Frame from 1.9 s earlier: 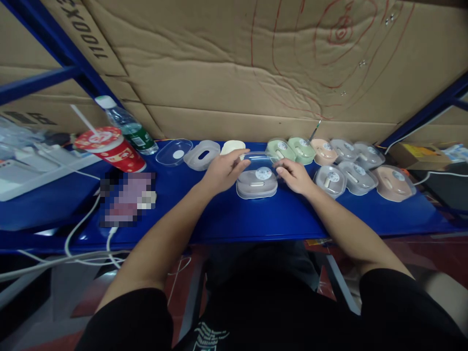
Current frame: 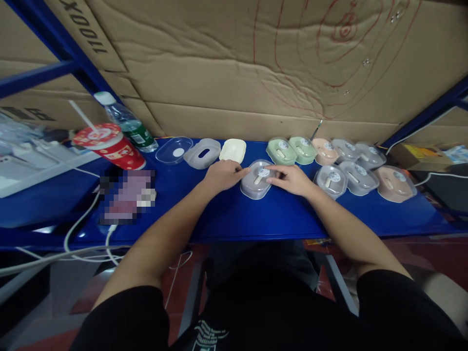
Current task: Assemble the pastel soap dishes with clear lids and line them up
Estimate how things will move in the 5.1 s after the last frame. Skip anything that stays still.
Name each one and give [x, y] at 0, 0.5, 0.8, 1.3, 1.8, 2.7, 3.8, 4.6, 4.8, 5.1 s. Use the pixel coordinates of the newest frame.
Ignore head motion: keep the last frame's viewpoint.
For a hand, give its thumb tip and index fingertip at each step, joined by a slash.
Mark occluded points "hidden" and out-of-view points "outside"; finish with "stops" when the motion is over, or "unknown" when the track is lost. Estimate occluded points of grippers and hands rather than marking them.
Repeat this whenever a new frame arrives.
cream soap dish base: [233, 150] [233, 150] [233, 150] [235, 161] [242, 177] [255, 190] [262, 197] [253, 201] stops
lavender slotted soap tray: [257, 181] [262, 168] [261, 163] stops
lavender slotted soap tray: [203, 153] [203, 153] [203, 153] [203, 153] [203, 153] [211, 153] [228, 161] [255, 182] [252, 187] [254, 192]
clear lid with round sticker: [258, 175] [262, 162] [261, 158] stops
clear lid with round sticker: [174, 150] [174, 150] [174, 150] [174, 150] [174, 150] [174, 150] [194, 152] stops
left hand: [250, 169]/[240, 179] [251, 170]/[243, 175] [248, 171]/[244, 164] [237, 177]/[238, 176] [235, 191]/[236, 189] [220, 164]/[208, 154] [226, 175]/[225, 155] [251, 180]/[252, 168] [248, 177]/[249, 176] [248, 184]/[247, 185]
right hand: [267, 178]/[265, 170] [267, 182]/[263, 171] [269, 178]/[265, 165] [265, 188]/[258, 164] [265, 187]/[255, 176] [264, 192]/[276, 192] [264, 193]/[284, 193] [266, 173]/[279, 179] [263, 179]/[279, 186] [265, 183]/[279, 188]

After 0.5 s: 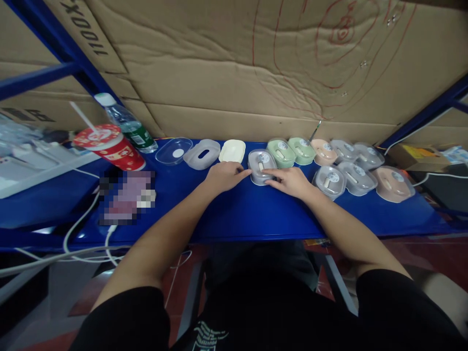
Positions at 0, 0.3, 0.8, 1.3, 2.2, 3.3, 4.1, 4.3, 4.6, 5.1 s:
cream soap dish base: [233, 151] [233, 151] [235, 162] [243, 178] [253, 190] [261, 198] [253, 202] stops
lavender slotted soap tray: [203, 154] [203, 154] [203, 154] [203, 154] [211, 154] [228, 162] [255, 183] [252, 188] [254, 193] [254, 184]
clear lid with round sticker: [174, 151] [174, 151] [174, 151] [174, 151] [174, 151] [194, 153] stops
left hand: [250, 171]/[243, 176] [248, 172]/[243, 165] [237, 178]/[238, 177] [235, 192]/[236, 190] [220, 165]/[208, 155] [226, 176]/[225, 156] [251, 181]/[252, 169] [247, 178]/[249, 177] [248, 185]/[247, 186] [245, 174]/[246, 177]
right hand: [266, 183]/[263, 172] [268, 179]/[265, 166] [265, 189]/[258, 165] [264, 188]/[254, 177] [264, 193]/[276, 193] [264, 194]/[284, 194] [266, 174]/[278, 180] [262, 180]/[279, 186] [265, 184]/[278, 189] [265, 175]/[279, 185]

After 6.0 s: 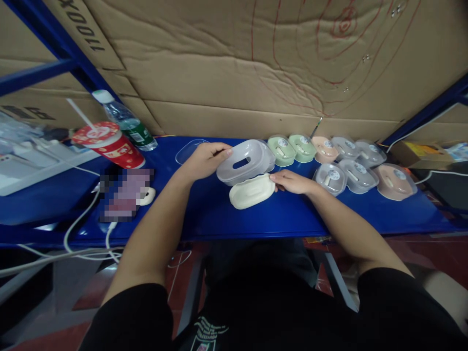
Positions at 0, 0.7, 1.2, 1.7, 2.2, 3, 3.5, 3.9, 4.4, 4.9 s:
lavender slotted soap tray: [243, 162] [254, 194] [255, 191] [255, 191] [255, 191] [256, 190] [254, 188] stops
clear lid with round sticker: [192, 150] [192, 150] [191, 151] [220, 150] [258, 182] stops
left hand: [233, 151]/[234, 155] [250, 179]/[249, 183] [222, 157]/[216, 155] [217, 150]/[217, 148] [249, 162]/[254, 169] [251, 173]/[241, 181] [252, 173]/[245, 181] [252, 173]/[249, 178] [250, 174]/[249, 178] [254, 180]/[253, 174]
right hand: [268, 178]/[275, 192] [261, 190]/[282, 194] [262, 185]/[282, 190] [264, 180]/[277, 182] [263, 201]/[264, 162] [263, 204]/[260, 171] [267, 202]/[259, 168] stops

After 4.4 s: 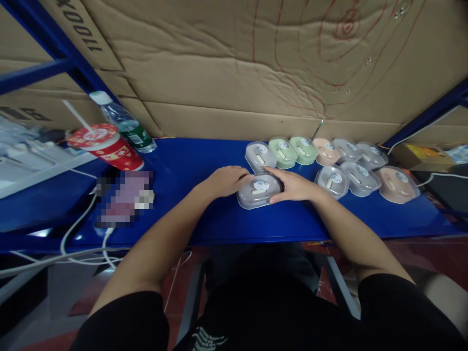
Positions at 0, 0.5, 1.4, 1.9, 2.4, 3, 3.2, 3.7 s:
lavender slotted soap tray: [259, 193] [259, 193] [259, 193] [259, 193] [259, 193] [259, 193] [259, 193] [249, 190]
clear lid with round sticker: [259, 188] [259, 188] [215, 125] [173, 141] [169, 143] [170, 141] [170, 141] [171, 146]
left hand: [252, 177]/[250, 180] [256, 183]/[255, 176] [203, 128]/[208, 128] [157, 124]/[180, 141] [188, 147]/[164, 137] [182, 157]/[182, 153] [186, 151]/[182, 150] [252, 205]/[255, 174]
right hand: [269, 204]/[261, 166] [269, 204]/[260, 168] [269, 199]/[262, 172] [268, 198]/[261, 176] stops

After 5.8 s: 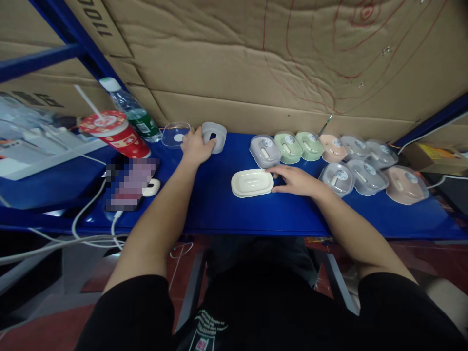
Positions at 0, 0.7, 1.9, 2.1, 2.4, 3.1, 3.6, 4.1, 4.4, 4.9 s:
cream soap dish base: [252, 182] [241, 168] [231, 143] stops
lavender slotted soap tray: [265, 153] [265, 153] [265, 153] [265, 153] [265, 153] [265, 153] [267, 160] [267, 163] stops
clear lid with round sticker: [265, 148] [265, 148] [265, 148] [265, 148] [265, 148] [265, 148] [267, 155] [267, 157] [255, 151] [176, 125]
right hand: [272, 191]/[266, 175] [257, 200]/[248, 182] [269, 180]/[265, 163] [269, 181]/[265, 164] [269, 181]/[264, 164] [269, 179]/[266, 158] [268, 179]/[270, 156] [268, 173]/[272, 157] [274, 171]/[274, 147] [273, 169]/[271, 154]

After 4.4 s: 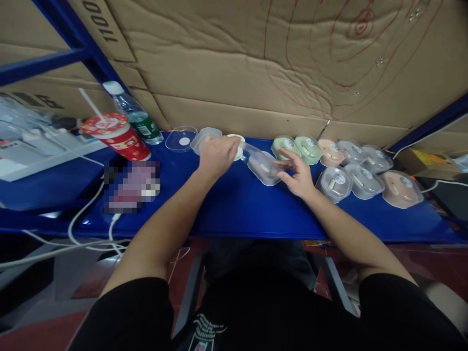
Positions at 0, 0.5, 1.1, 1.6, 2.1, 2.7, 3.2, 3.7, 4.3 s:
lavender slotted soap tray: [265, 170] [266, 168] [265, 167] [265, 166] [262, 167] [265, 158] [201, 127] [206, 137] [206, 135]
clear lid with round sticker: [255, 155] [178, 128] [183, 136] [178, 135] stops
left hand: [235, 142]/[238, 139] [164, 132]/[161, 128] [177, 127]/[173, 126] [257, 177]/[257, 153] [256, 182]/[256, 147] [241, 153]/[248, 144] [189, 135]/[179, 121] [198, 142]/[191, 136] [193, 141]/[195, 143]
right hand: [274, 174]/[274, 151] [273, 173]/[271, 158] [267, 183]/[266, 166] [267, 185]/[265, 171] [267, 183]/[267, 171] [292, 162]/[278, 161] [268, 181]/[264, 170] [267, 182]/[263, 171] [266, 186]/[262, 173]

